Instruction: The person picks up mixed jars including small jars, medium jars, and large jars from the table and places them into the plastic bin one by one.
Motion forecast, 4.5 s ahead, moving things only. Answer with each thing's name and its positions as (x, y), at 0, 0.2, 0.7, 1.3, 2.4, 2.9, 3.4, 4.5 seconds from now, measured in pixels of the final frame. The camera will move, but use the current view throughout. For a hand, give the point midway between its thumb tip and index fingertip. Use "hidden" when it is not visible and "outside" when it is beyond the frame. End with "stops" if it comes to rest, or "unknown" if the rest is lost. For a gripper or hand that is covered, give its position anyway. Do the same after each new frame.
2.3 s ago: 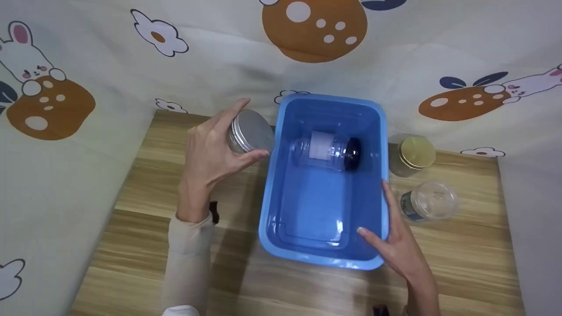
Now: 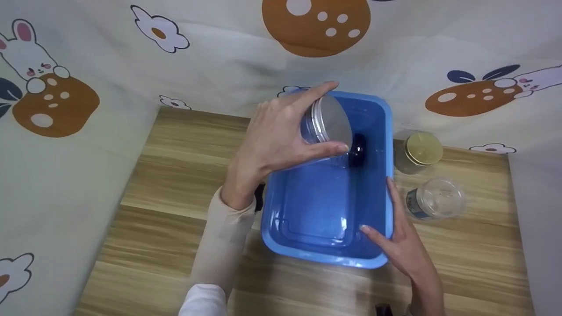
clear jar with silver lid: (320, 126) (328, 128) (338, 137) (332, 146) (325, 163) (326, 168) (325, 171) (322, 175)
left hand: (338, 120) (349, 125) (363, 139) (355, 149) (345, 164) (344, 175) (343, 177) (338, 179)

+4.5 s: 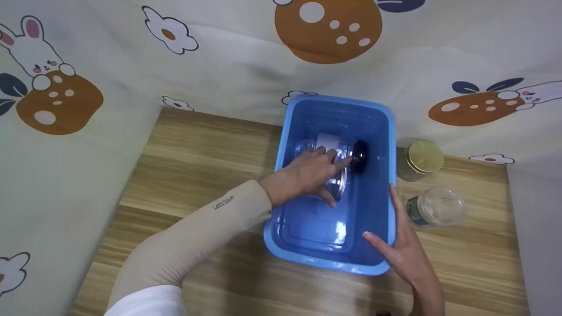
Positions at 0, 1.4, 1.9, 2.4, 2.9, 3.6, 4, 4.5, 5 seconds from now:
clear jar with silver lid: (324, 180) (308, 189) (307, 189) (305, 190) (301, 207) (292, 222) stops
right hand: (375, 211) (375, 211) (375, 210) (377, 211) (376, 211) (376, 209) (381, 207) (382, 207) (396, 206)

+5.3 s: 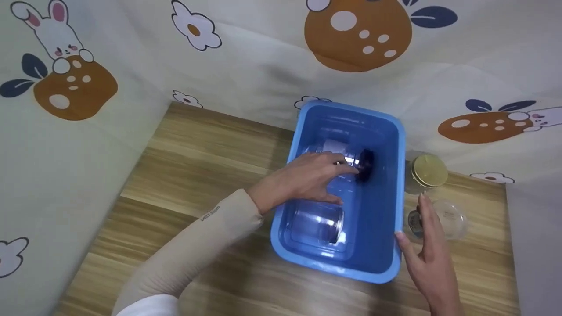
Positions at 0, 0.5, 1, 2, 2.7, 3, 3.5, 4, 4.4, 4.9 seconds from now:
left hand: (347, 192) (335, 180) (327, 177) (311, 174) (307, 172) (306, 173) (306, 171) (306, 169) (303, 169) (303, 165)
right hand: (406, 215) (413, 213) (412, 218) (428, 226) (434, 226) (435, 225) (437, 223) (436, 221) (442, 219) (447, 218)

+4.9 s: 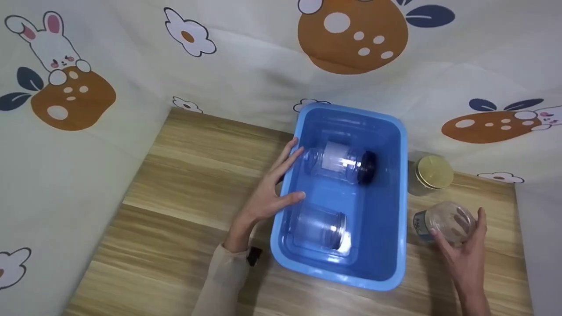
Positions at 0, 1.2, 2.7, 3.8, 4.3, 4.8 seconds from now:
clear jar with teal label: (442, 223) (442, 221) (443, 209) (437, 207) (432, 206) (420, 198)
right hand: (453, 221) (447, 223) (442, 208) (437, 207) (432, 206) (415, 199)

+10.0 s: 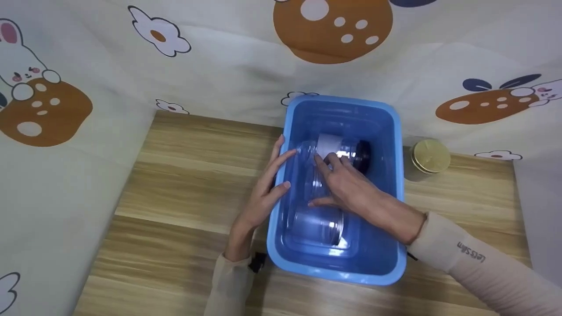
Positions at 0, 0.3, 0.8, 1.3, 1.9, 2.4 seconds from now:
right hand: (307, 182) (307, 182) (306, 183) (307, 176) (312, 175) (332, 170)

